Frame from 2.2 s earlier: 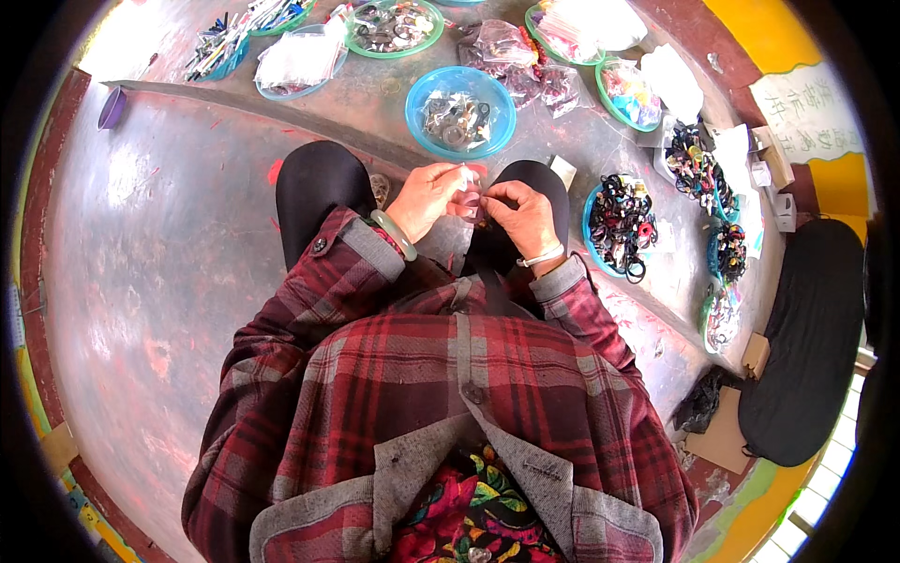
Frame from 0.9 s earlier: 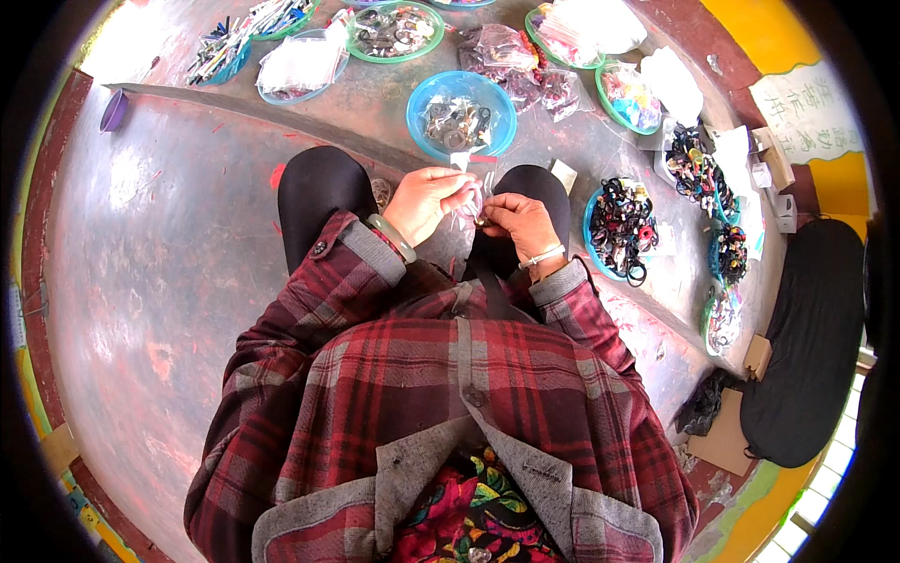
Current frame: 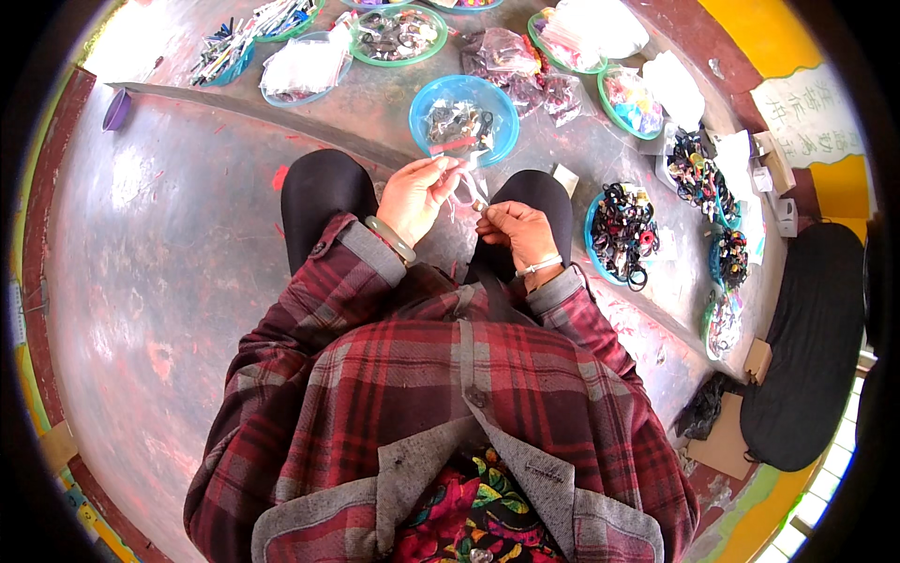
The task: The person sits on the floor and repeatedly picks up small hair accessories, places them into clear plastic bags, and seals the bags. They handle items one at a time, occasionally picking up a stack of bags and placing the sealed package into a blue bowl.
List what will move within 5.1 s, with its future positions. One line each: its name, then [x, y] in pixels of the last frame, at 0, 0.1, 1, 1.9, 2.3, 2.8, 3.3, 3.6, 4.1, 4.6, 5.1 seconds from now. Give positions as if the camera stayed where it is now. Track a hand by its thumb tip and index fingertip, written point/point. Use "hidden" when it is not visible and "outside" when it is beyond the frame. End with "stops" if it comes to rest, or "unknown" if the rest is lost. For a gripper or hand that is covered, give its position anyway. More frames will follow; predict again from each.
clear plastic bag: [463, 176] [458, 178] [486, 204] [474, 223] [471, 237] [472, 238] [471, 239] [473, 235] [478, 215] [472, 240] [486, 204]
pink hair tie: [467, 198] [459, 199] [480, 223] hidden hidden hidden hidden hidden hidden hidden hidden
left hand: [439, 159]/[453, 161] [439, 159]/[451, 161] [473, 184]/[487, 185] [476, 207]/[485, 198] [476, 214]/[484, 206] [473, 216]/[481, 210] [475, 217]/[476, 214] [475, 212]/[484, 206] [475, 203]/[481, 201] [476, 217]/[482, 210] [473, 196]/[484, 190]
right hand: [492, 210]/[486, 214] [483, 216]/[477, 220] [511, 191]/[507, 194] [490, 203]/[490, 198] [486, 210]/[488, 206] [487, 210]/[489, 208] [485, 214]/[490, 213] [491, 205]/[493, 207] [491, 202]/[489, 194] [489, 209]/[492, 210] [506, 198]/[504, 188]

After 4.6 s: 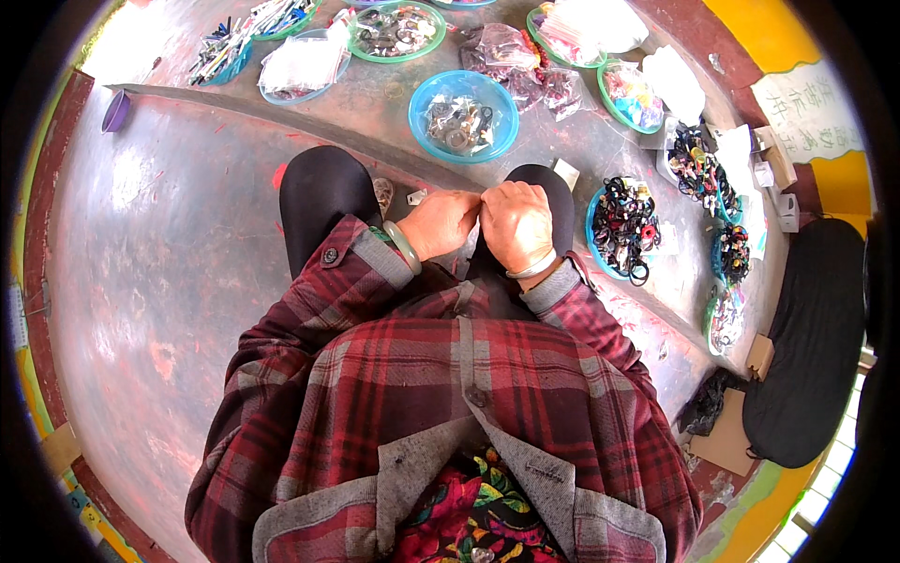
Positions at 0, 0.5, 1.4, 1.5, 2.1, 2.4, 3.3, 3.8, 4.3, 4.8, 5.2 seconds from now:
clear plastic bag: [472, 235] [486, 199] [482, 202] [482, 203] [474, 228] [474, 222] [476, 221] [485, 203] [481, 195] [485, 202] [479, 202]
left hand: [476, 212]/[482, 205] [473, 190]/[484, 185] [476, 193]/[481, 187] [477, 193]/[480, 190] [479, 204]/[489, 189] [479, 201]/[486, 191] [479, 203]/[488, 192] [475, 192]/[483, 190] [462, 175]/[475, 175] stops
right hand: [489, 203]/[492, 205] [506, 192]/[504, 182] [498, 197]/[496, 189] [497, 197]/[495, 189] [489, 198]/[494, 197] [493, 196]/[496, 197] [493, 195]/[499, 198] [510, 190]/[508, 192] [621, 240]/[620, 240] [606, 329]/[601, 327] [611, 313]/[608, 304]

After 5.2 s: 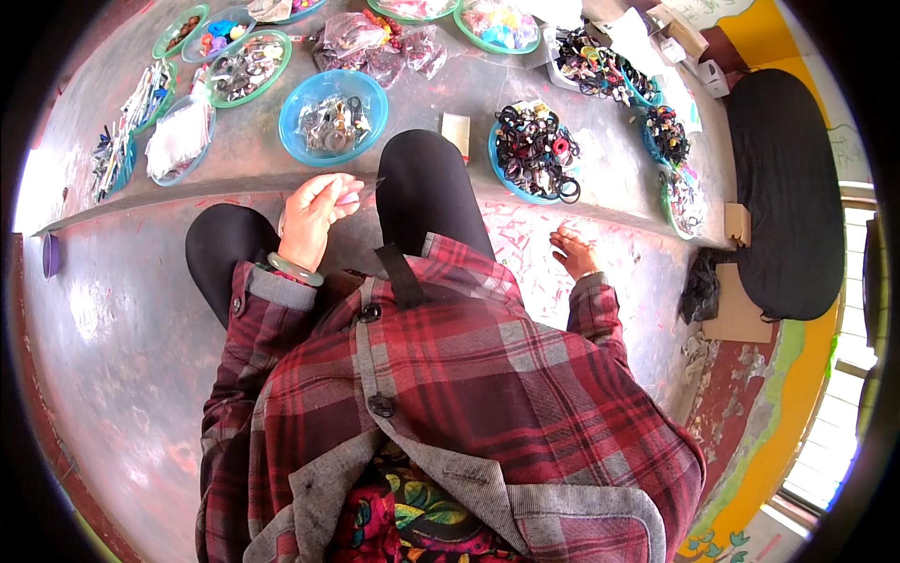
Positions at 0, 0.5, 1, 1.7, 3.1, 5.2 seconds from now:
left hand: [336, 182]/[349, 178] [336, 183]/[350, 178] [339, 182]/[354, 177] [325, 175]/[343, 168] [348, 184]/[359, 180] [356, 189]/[365, 185]
right hand: [559, 241]/[553, 234] [552, 231]/[547, 223] [539, 213]/[520, 205] [379, 182]/[376, 166] [382, 176]/[378, 175] [370, 188]/[370, 180]

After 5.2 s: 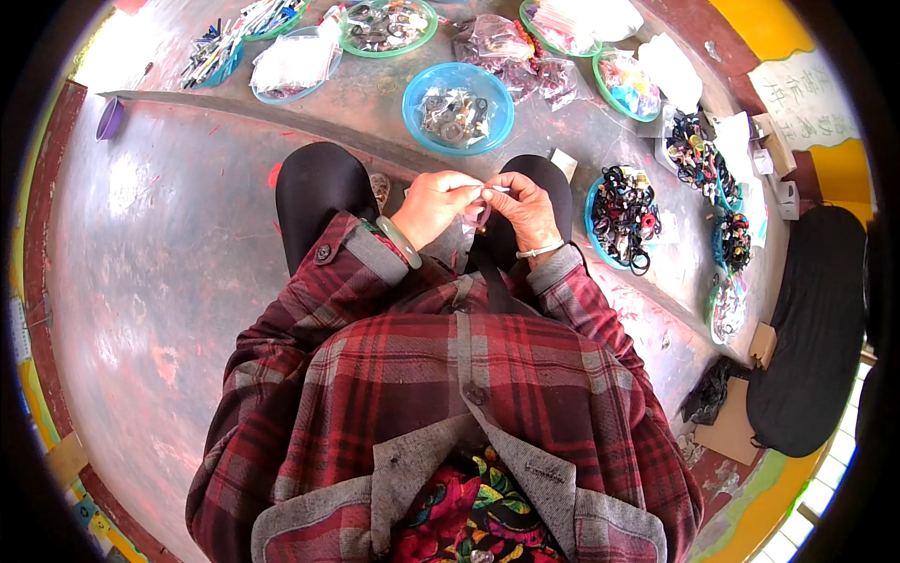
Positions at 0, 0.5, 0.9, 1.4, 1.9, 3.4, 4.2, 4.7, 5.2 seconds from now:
clear plastic bag: [480, 211] [479, 213] [481, 213] [476, 221] [478, 224] [461, 111] stops
pink hair tie: [480, 215] [479, 211] [480, 213] [475, 219] [478, 223] [463, 106] stops
stack of clear plastic bags: [562, 165] [562, 165] [562, 165] [562, 165] [562, 165] [562, 165] [565, 168] [561, 164] [510, 119]
left hand: [475, 189]/[481, 188] [475, 183]/[483, 190] [471, 176]/[483, 185] [478, 191]/[480, 199] [474, 194]/[477, 198] [462, 176]/[469, 187] [463, 185]/[467, 200] [468, 185]/[471, 199] [460, 151]/[476, 152]
right hand: [488, 193]/[489, 186] [500, 191]/[499, 193] [504, 188]/[500, 189] [497, 191]/[492, 192] [503, 197]/[500, 198] [555, 204]/[550, 205] [545, 189]/[565, 199] [547, 182]/[556, 192] [515, 166]/[533, 164]

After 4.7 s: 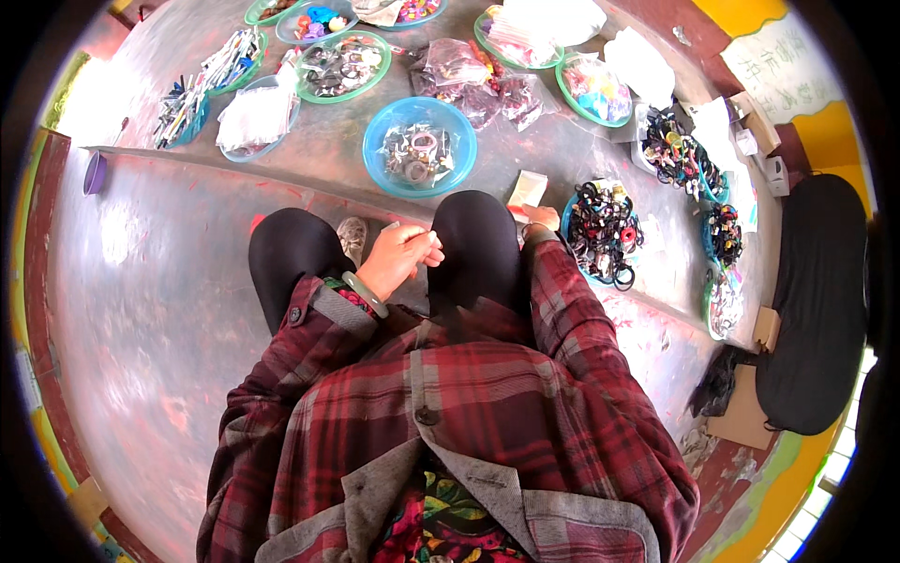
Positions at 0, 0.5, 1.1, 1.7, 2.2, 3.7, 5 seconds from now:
stack of clear plastic bags: [526, 194] [420, 219] [387, 297] [393, 285] [396, 279] [400, 274] [419, 276]
left hand: [429, 234]/[436, 246] [412, 207]/[431, 203] [436, 241]/[445, 227] [438, 245]/[444, 225] [436, 243]/[441, 224] [435, 242]/[444, 228] [442, 277]/[454, 253]
right hand: [522, 204]/[532, 212] [474, 209]/[492, 204] [449, 224]/[459, 230] [448, 225]/[460, 229] [448, 228]/[457, 224] [440, 241]/[444, 230] [460, 225]/[460, 223]

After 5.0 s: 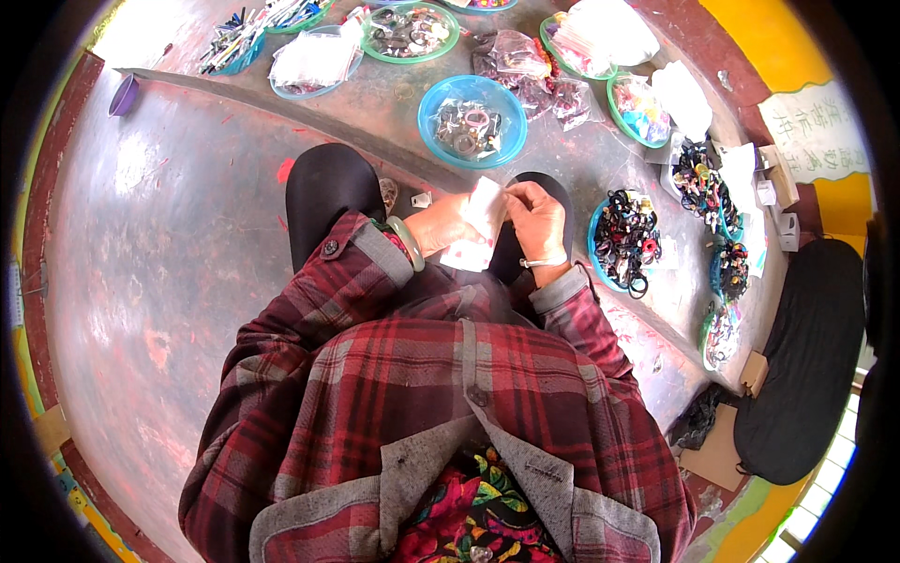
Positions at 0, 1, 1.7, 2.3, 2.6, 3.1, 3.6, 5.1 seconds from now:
stack of clear plastic bags: [477, 224] [562, 159] [565, 214] [575, 200] stops
clear plastic bag: hidden [471, 184] [479, 193] [492, 164] [474, 170] [476, 197] [480, 183] [477, 191]
left hand: [485, 239]/[500, 219] [459, 171]/[476, 164] [475, 187]/[489, 186] [478, 186]/[490, 182] [476, 185]/[487, 182] [465, 179]/[470, 182] [471, 187]/[474, 188] [467, 178]/[473, 179]
right hand: [507, 196]/[507, 195] [570, 185]/[571, 183] [571, 221]/[571, 220] [515, 174]/[515, 172] [506, 178]/[507, 177] [486, 195]/[477, 187] [485, 195]/[480, 190] [494, 187]/[476, 191]

